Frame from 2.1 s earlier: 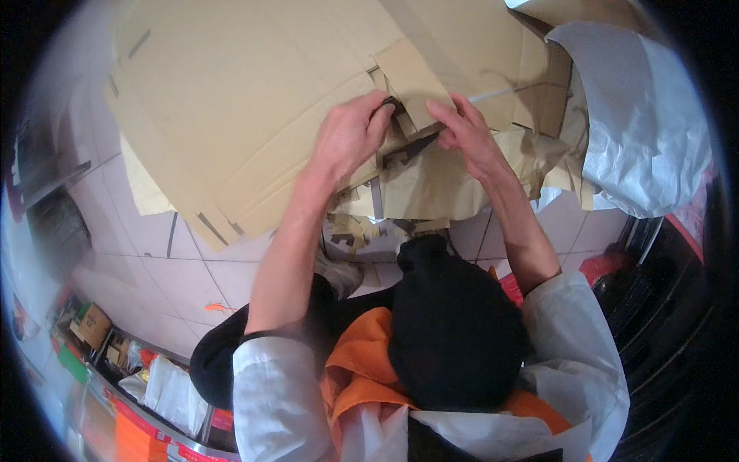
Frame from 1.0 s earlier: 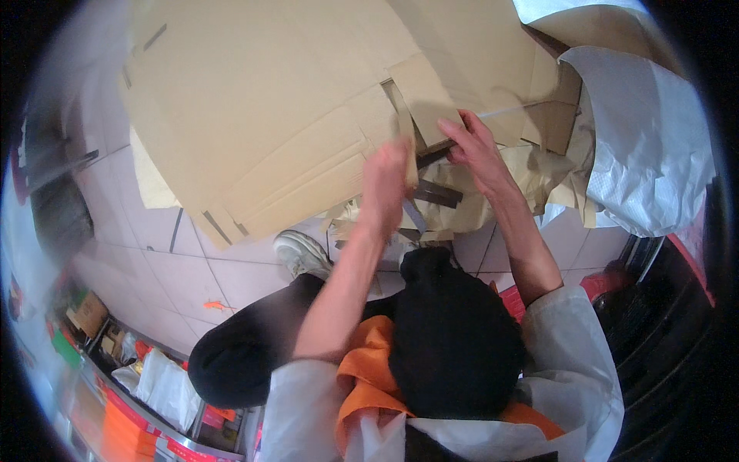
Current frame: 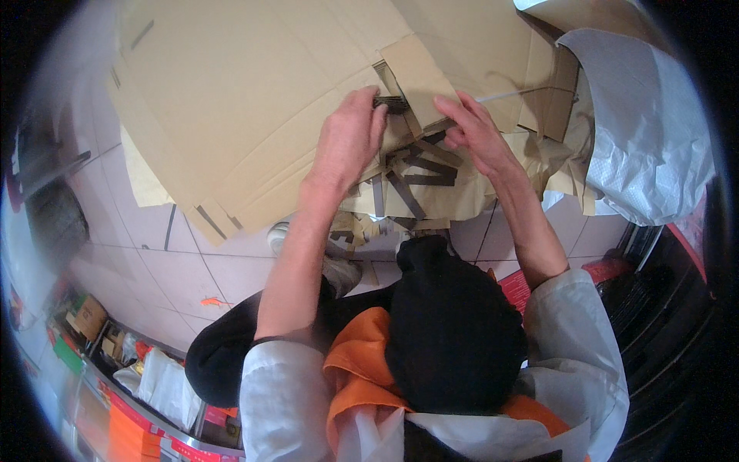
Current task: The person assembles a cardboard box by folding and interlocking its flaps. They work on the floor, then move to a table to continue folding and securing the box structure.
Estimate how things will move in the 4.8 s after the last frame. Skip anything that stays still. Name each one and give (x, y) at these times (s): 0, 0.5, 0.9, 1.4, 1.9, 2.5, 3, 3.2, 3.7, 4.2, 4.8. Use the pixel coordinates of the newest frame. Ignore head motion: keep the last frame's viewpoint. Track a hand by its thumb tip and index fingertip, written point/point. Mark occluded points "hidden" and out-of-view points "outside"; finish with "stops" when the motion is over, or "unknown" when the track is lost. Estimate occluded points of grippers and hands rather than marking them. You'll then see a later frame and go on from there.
left hand: (388, 116)/(384, 92) (443, 207)/(441, 190) (409, 120)/(420, 133) (414, 127)/(417, 145) (450, 230)/(438, 222) (332, 151)/(353, 140) (339, 154)/(358, 145) (346, 149)/(364, 146) (334, 162)/(356, 165) (351, 154)/(367, 156) (337, 163)/(355, 165)
right hand: (438, 99)/(433, 99) (438, 98)/(431, 99) (439, 98)/(436, 100) (442, 99)/(443, 96) (444, 101)/(444, 98) (452, 92)/(452, 85) (411, 139)/(403, 126) (421, 119)/(410, 113) (416, 145)/(407, 138) (401, 137)/(393, 137) (432, 117)/(425, 109)

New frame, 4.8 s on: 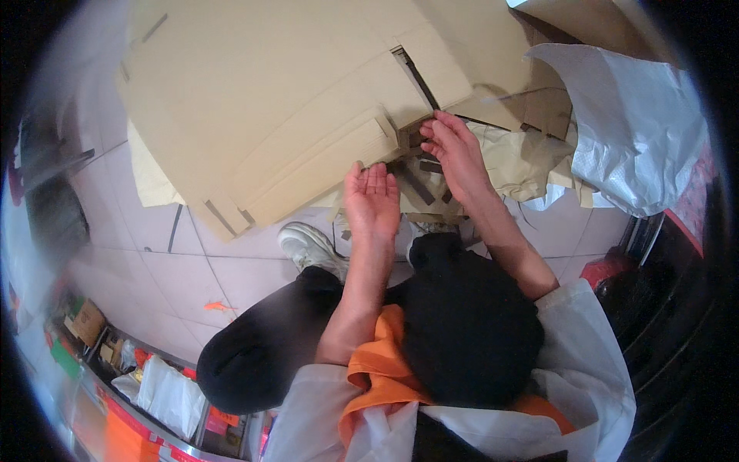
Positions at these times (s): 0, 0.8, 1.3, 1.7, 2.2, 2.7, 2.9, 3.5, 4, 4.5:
stack of flat cardboard box blanks: (289, 90) (286, 91) (279, 96) (273, 98) (270, 98) (270, 94) (271, 96) (279, 100) (265, 73) (241, 69)
left hand: (350, 164)/(365, 167) (354, 163)/(368, 163) (359, 158)/(374, 157) (364, 155)/(375, 154) (373, 158)/(389, 160) (349, 149)/(379, 134) (339, 141)/(358, 126) (319, 150)/(340, 134) (280, 151)/(297, 133) (233, 154)/(259, 122)
right hand: (438, 122)/(431, 115) (420, 119)/(426, 97) (412, 106)/(433, 109) (408, 98)/(433, 107) (395, 92)/(414, 107) (403, 52)/(421, 75) (429, 110)/(419, 90) (393, 117)/(384, 123) (436, 142)/(425, 129) (439, 95)/(430, 86)

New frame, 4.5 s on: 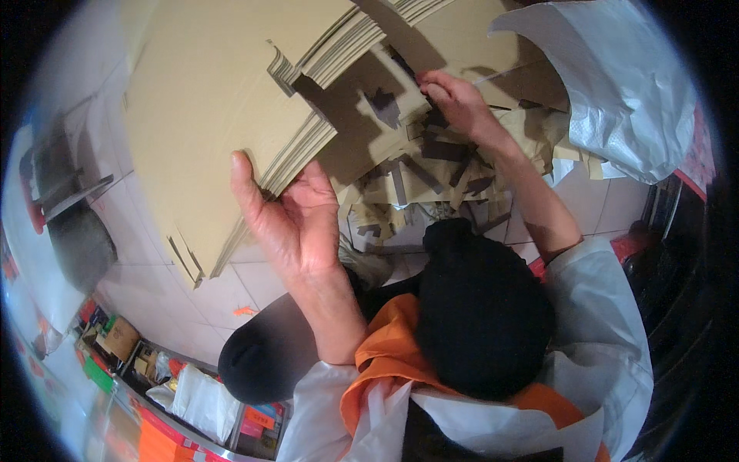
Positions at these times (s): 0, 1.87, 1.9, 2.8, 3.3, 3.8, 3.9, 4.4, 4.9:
stack of flat cardboard box blanks: (225, 92) (293, 111) (293, 112) (291, 89) (288, 83) (294, 59) (293, 63) (279, 80) (259, 81)
left hand: (229, 166)/(250, 135) (371, 163)/(394, 164) (372, 164)/(395, 166) (350, 163)/(375, 156) (350, 162)/(378, 156) (309, 178)/(343, 165) (322, 181)/(351, 167) (403, 198)/(414, 199) (209, 197)/(216, 200)
right hand: (426, 84)/(417, 76) (410, 128)/(407, 123) (409, 127)/(406, 123) (399, 134)/(398, 119) (429, 136)/(441, 121) (476, 80)/(437, 82) (479, 28)/(436, 30) (375, 37)/(392, 19) (391, 26)/(397, 18)

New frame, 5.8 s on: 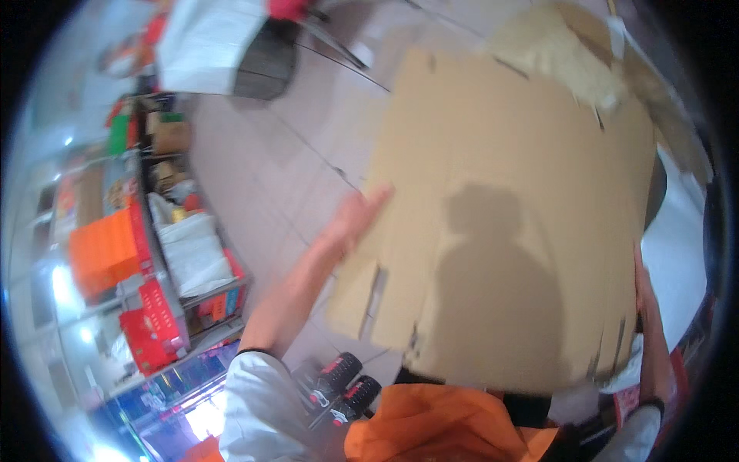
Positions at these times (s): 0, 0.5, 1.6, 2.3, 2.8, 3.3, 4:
stack of flat cardboard box blanks: (508, 219) (432, 383) (177, 25) (213, 9) stops
left hand: (388, 193)/(379, 208) (260, 405)/(283, 398) (118, 124)/(129, 127) (174, 57)/(173, 65) (159, 55)/(161, 61) (166, 56)/(170, 61) (175, 44)/(169, 47)
right hand: (637, 242)/(616, 247) (607, 346)/(604, 343) unknown

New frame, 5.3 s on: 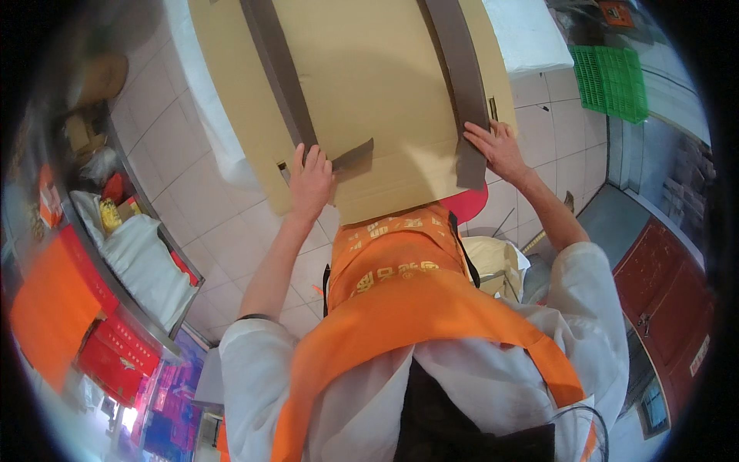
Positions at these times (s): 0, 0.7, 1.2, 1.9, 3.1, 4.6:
cardboard box blank with dark brown outside: (369, 75) (358, 69) (358, 68) (357, 55) (346, 47) (359, 55)
left hand: (329, 174)/(323, 167) (385, 151)/(421, 144) (394, 147)/(432, 137) (405, 151)/(421, 131) (345, 187)/(332, 173) (382, 180)/(371, 171)
right hand: (485, 152)/(469, 134) (453, 130)/(458, 119) (481, 138)/(499, 122) (444, 148)/(434, 127) (453, 124)/(453, 124) (463, 136)/(449, 117)

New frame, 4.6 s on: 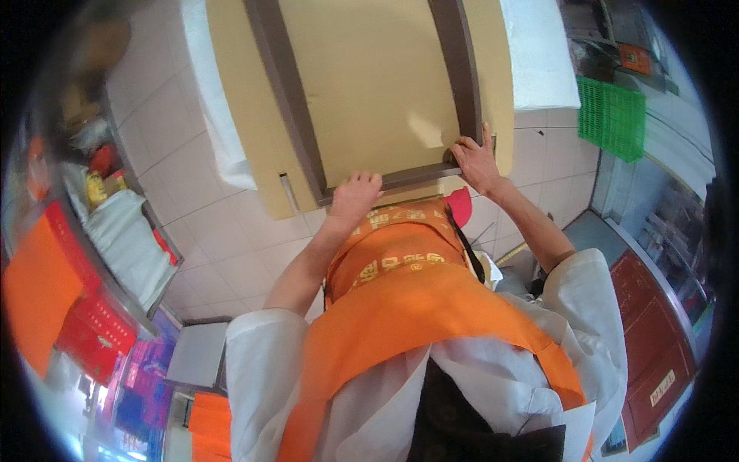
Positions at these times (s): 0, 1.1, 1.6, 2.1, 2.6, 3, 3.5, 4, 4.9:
cardboard box blank with dark brown outside: (375, 69) (376, 76) (359, 94) (365, 106) (361, 105) (359, 105) (361, 115) (366, 122) (364, 116)
left hand: (379, 195)/(370, 185) (342, 199)/(337, 191) (334, 201)/(331, 189) (269, 63)/(266, 51) (276, 50)/(270, 53) (274, 49)/(257, 57) (271, 61)/(253, 58) (268, 69)/(261, 63) (262, 74)/(253, 63)
right hand: (461, 164)/(451, 144) (470, 165)/(465, 156) (474, 133)/(478, 117) (414, 20)/(409, 10) (411, 13)/(419, 15) (416, 17)/(426, 22) (415, 21)/(426, 13) (417, 26)/(419, 12) (429, 27)/(422, 16)

